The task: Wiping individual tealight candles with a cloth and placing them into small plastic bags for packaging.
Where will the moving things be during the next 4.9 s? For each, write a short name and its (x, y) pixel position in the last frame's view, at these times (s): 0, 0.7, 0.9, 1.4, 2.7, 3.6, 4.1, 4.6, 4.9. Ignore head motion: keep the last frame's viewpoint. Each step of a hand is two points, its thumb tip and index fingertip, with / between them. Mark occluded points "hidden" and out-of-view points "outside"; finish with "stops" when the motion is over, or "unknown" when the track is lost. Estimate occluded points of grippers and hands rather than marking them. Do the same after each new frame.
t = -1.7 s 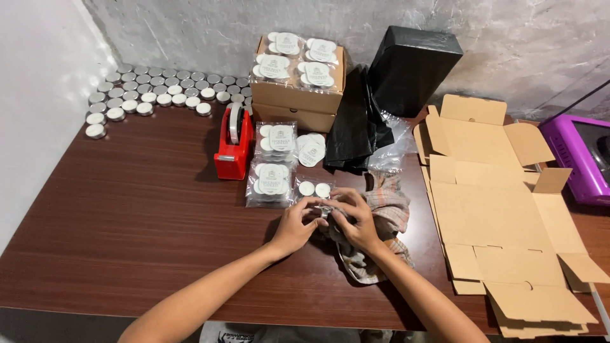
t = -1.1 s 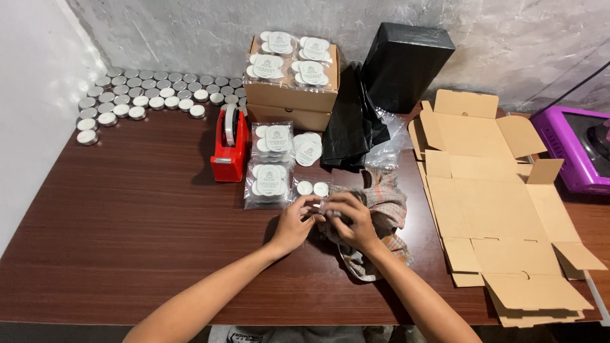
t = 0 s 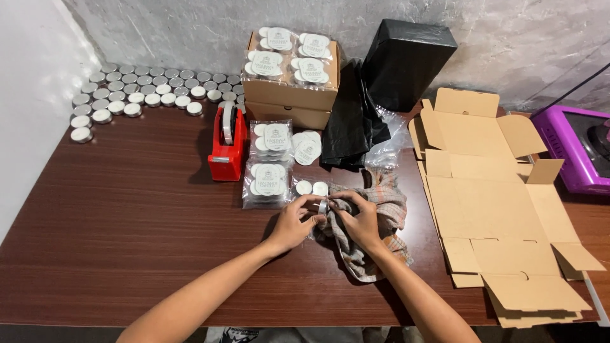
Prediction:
left hand: (330, 214)/(324, 197) (325, 216)/(320, 201) (324, 217)/(320, 202) (323, 217)/(318, 204) (325, 217)/(320, 204) (323, 212)/(317, 198) (323, 215)/(318, 202) (324, 217)/(318, 201) (316, 211)/(315, 196)
right hand: (330, 202)/(331, 194) (327, 209)/(318, 200) (327, 208)/(320, 202) (327, 207)/(319, 201) (327, 212)/(319, 199) (324, 207)/(318, 197) (328, 204)/(321, 201) (327, 206)/(319, 202) (326, 217)/(319, 218)

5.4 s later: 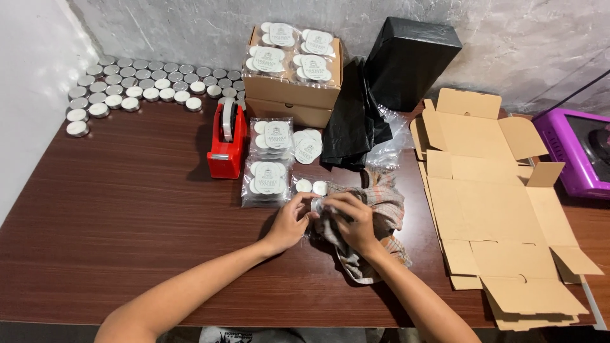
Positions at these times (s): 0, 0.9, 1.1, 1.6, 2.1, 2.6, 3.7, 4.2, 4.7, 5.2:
right hand: (329, 207)/(322, 203) (326, 202)/(324, 200) (328, 202)/(324, 201) (329, 207)/(324, 207) (332, 203)/(325, 205) (329, 218)/(324, 221) (331, 211)/(326, 206) (330, 221)/(322, 215) (322, 215)/(321, 195) (334, 208)/(324, 201)

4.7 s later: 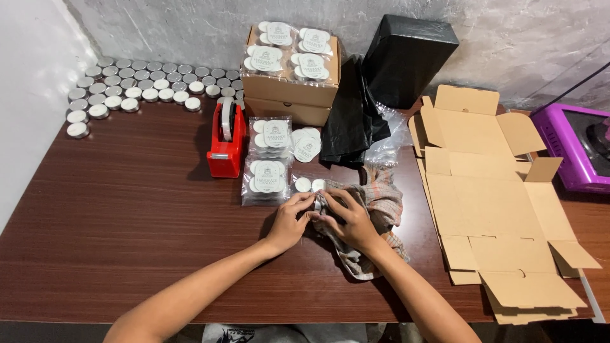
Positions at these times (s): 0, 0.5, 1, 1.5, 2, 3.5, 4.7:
right hand: (321, 212)/(320, 192) (333, 205)/(323, 198) (325, 211)/(322, 212) (330, 203)/(322, 203) (329, 216)/(322, 195) (332, 202)/(327, 199) (330, 213)/(331, 207)

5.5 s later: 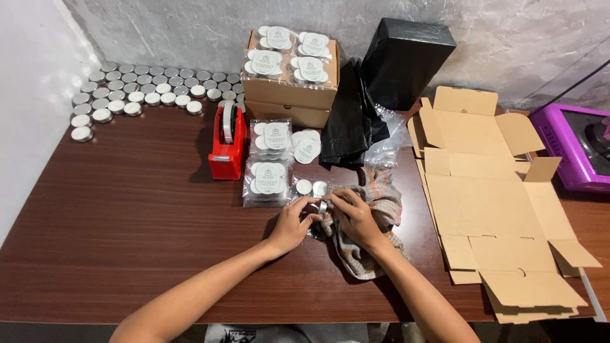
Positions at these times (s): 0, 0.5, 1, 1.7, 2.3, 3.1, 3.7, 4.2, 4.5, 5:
right hand: (331, 202)/(327, 198) (324, 215)/(319, 213) (322, 216)/(323, 218) (331, 201)/(326, 202) (328, 216)/(324, 209) (331, 202)/(327, 199) (328, 209)/(326, 204) (330, 206)/(325, 206) (322, 222)/(321, 222) (326, 208)/(322, 206)

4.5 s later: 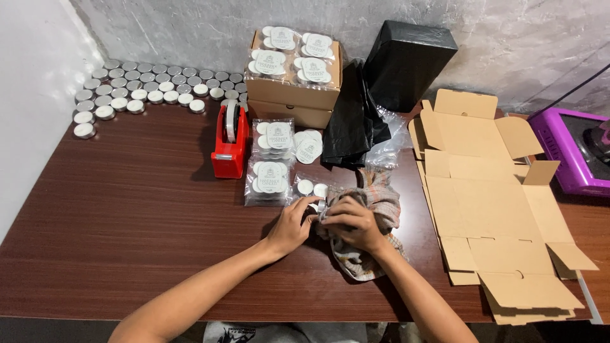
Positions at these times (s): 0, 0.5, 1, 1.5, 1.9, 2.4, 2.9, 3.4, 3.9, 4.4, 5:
right hand: (325, 222)/(324, 222) (328, 208)/(325, 206) (321, 221)/(321, 221) (330, 203)/(329, 200) (324, 210)/(325, 208) (329, 210)/(325, 204) (339, 211)/(333, 205) (331, 208)/(327, 196) (324, 219)/(319, 219) (328, 210)/(326, 208) (330, 219)/(330, 214)

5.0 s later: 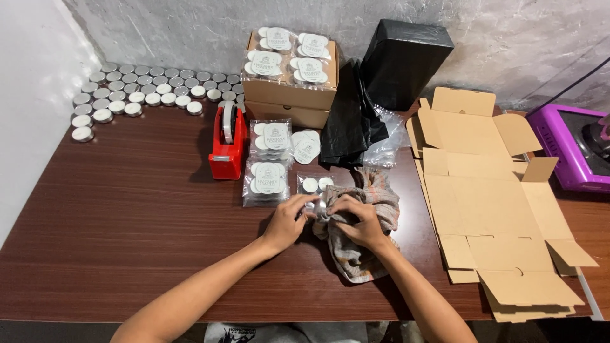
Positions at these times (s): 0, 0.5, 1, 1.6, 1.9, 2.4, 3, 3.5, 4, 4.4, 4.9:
right hand: (328, 219)/(328, 213) (328, 210)/(323, 207) (327, 206)/(325, 201) (331, 200)/(325, 197) (324, 216)/(324, 208) (329, 208)/(328, 203) (330, 201)/(326, 198) (323, 217)/(326, 216) (330, 203)/(327, 197) (327, 212)/(323, 210) (325, 216)/(328, 209)

